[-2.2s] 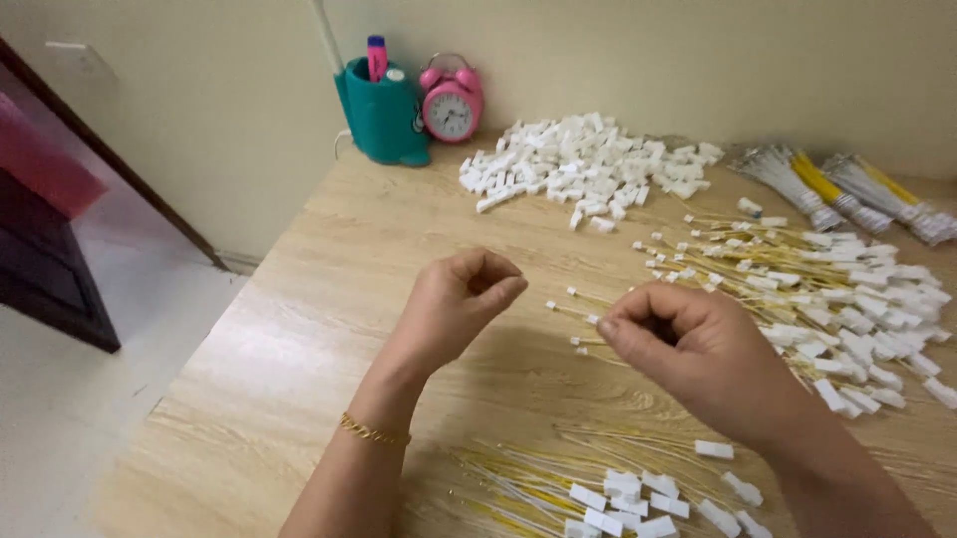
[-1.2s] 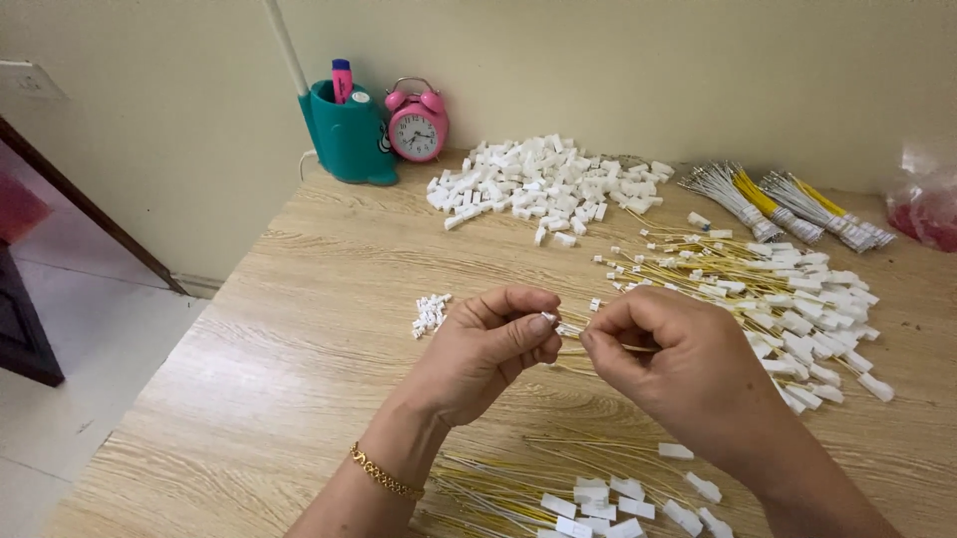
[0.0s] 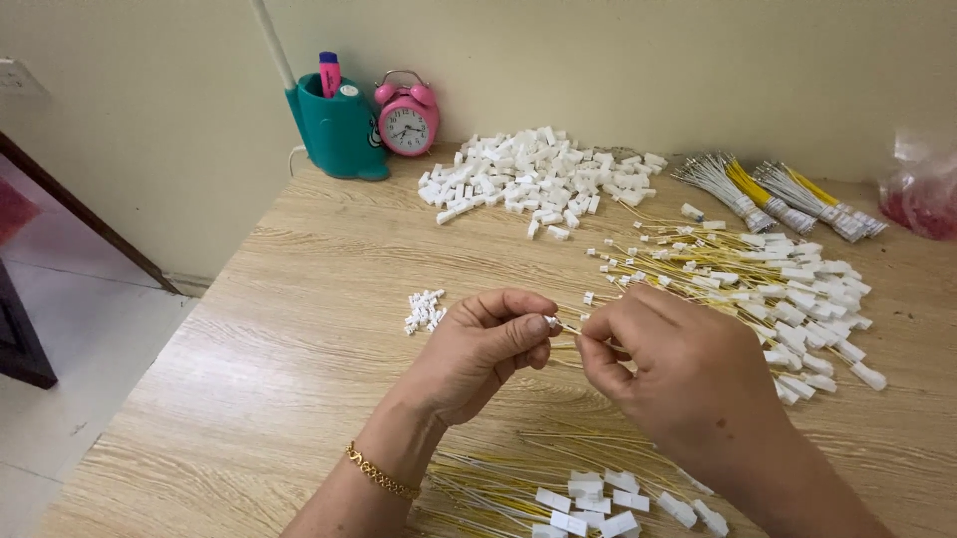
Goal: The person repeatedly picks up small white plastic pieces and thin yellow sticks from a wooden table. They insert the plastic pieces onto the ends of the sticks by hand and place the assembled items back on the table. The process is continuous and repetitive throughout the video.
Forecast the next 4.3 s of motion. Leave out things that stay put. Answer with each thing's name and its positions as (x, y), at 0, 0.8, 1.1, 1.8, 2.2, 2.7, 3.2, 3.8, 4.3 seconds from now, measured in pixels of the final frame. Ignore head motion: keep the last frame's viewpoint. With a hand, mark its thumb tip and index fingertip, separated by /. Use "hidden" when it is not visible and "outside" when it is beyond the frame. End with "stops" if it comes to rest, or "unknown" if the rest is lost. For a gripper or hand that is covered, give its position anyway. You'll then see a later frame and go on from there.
yellow and white wire pair with white plug: (589, 338) (598, 336) (583, 334) (579, 327) (574, 322) (571, 323) (572, 323) (578, 322) (582, 322)
right hand: (605, 340)/(602, 361) (585, 348)/(581, 346) (581, 343)/(578, 331) (584, 315)/(587, 324) (587, 310)/(592, 324) (582, 313)/(584, 326) (584, 314)/(587, 325) (583, 315)/(595, 326) (590, 312)/(599, 331)

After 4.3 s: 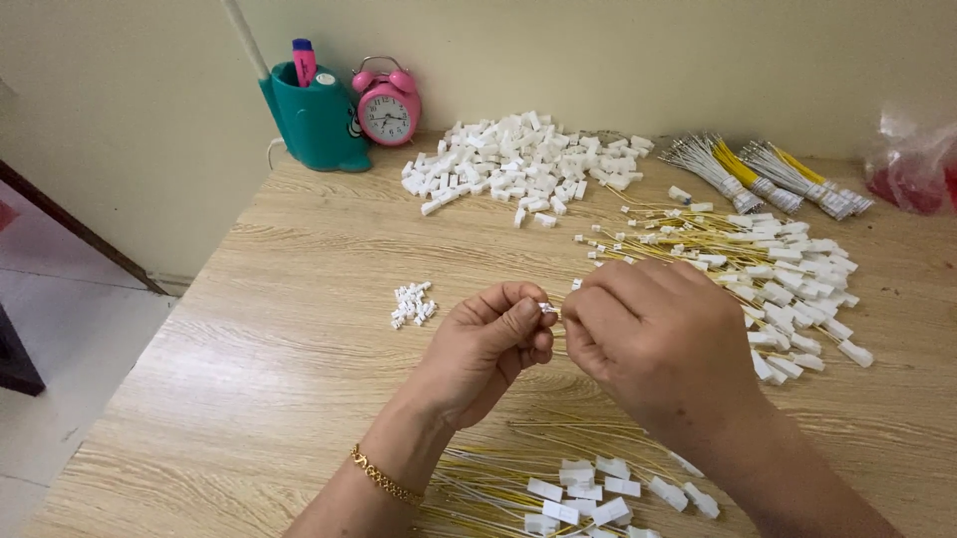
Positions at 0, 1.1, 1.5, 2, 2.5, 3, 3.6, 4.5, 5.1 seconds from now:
yellow and white wire pair with white plug: (562, 312) (567, 304) (556, 340) (567, 341) stops
small white plastic connector: (544, 308) (543, 297) (516, 337) (526, 341) stops
yellow and white wire pair with white plug: (598, 424) (598, 424) (598, 424) (598, 418) (595, 371) (582, 353) (580, 350) (601, 354) (569, 339)
left hand: (534, 307)/(541, 306) (531, 299)/(541, 301) (421, 304)/(422, 287) (446, 310)/(446, 306) (588, 369)/(591, 356) (555, 349)/(546, 372) (584, 374)/(578, 320) (561, 356)/(557, 369) (547, 338)/(549, 351)
right hand: (576, 300)/(585, 319) (566, 295)/(565, 294) (594, 325)/(590, 318) (655, 427)/(652, 416) (616, 361)/(620, 356) (644, 371)/(635, 322) (635, 366)/(631, 340) (672, 362)/(661, 344) (635, 353)/(628, 312)

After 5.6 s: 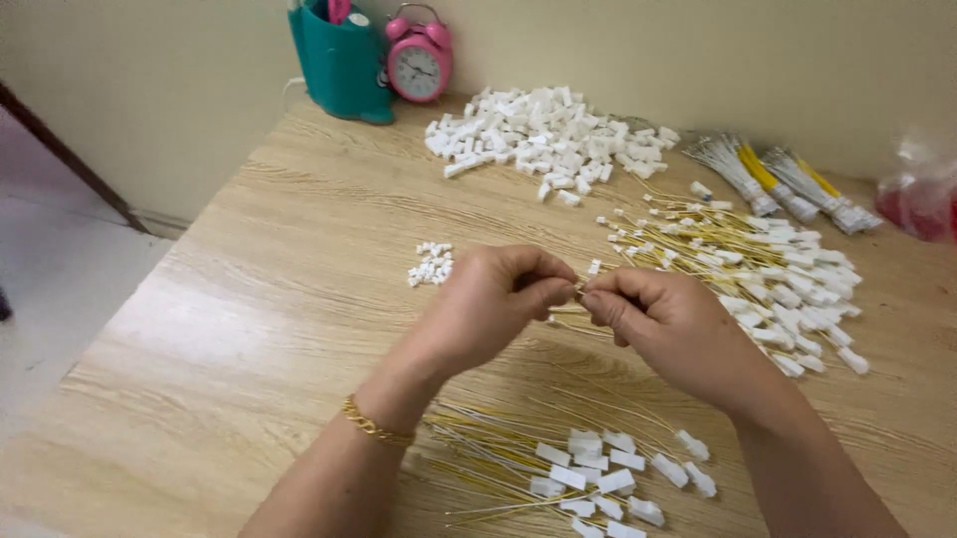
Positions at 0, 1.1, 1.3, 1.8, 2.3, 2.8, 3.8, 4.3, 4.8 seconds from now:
yellow and white wire pair with white plug: (585, 294) (590, 289) (614, 293) (652, 307) (639, 327) (626, 326) (621, 323) (624, 329) (626, 334)
small white plastic connector: hidden hidden (584, 268) (588, 281) (578, 311) (586, 316) (583, 315) (586, 317) (596, 322)
left hand: (571, 290)/(577, 291) (502, 265)/(501, 261) (580, 273)/(575, 265) (587, 296)/(588, 274) (567, 314)/(575, 301) (576, 321)/(587, 307) (576, 318)/(579, 297) (579, 321)/(578, 300) (588, 322)/(588, 304)
right hand: (587, 299)/(582, 320) (597, 296)/(596, 312) (626, 296)/(614, 309) (658, 313)/(648, 322) (615, 323)/(610, 328) (621, 321)/(618, 335) (620, 319)/(627, 340) (620, 322)/(637, 352) (612, 325)/(623, 350)

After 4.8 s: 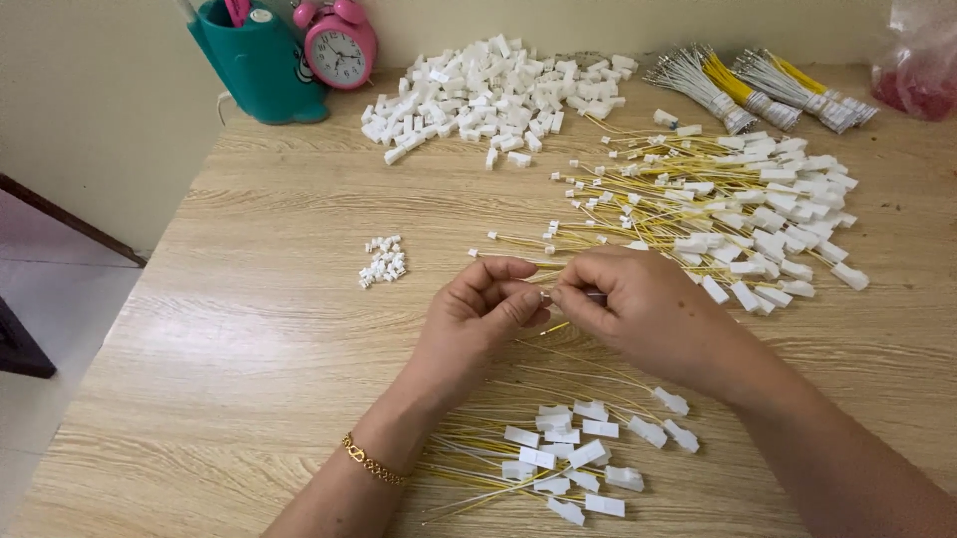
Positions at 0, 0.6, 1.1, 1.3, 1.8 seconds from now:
yellow and white wire pair with white plug: (576, 302) (562, 287) (553, 278) (554, 282) (559, 294)
small white plastic connector: (544, 294) (520, 274) (530, 281) (531, 283) (540, 293)
left hand: (534, 296)/(534, 276) (510, 277)/(505, 256) (519, 287)/(515, 261) (520, 288)/(518, 264) (528, 295)/(525, 269)
right hand: (557, 296)/(573, 320) (549, 299)/(547, 308) (552, 289)/(566, 307) (552, 289)/(581, 317) (558, 296)/(584, 321)

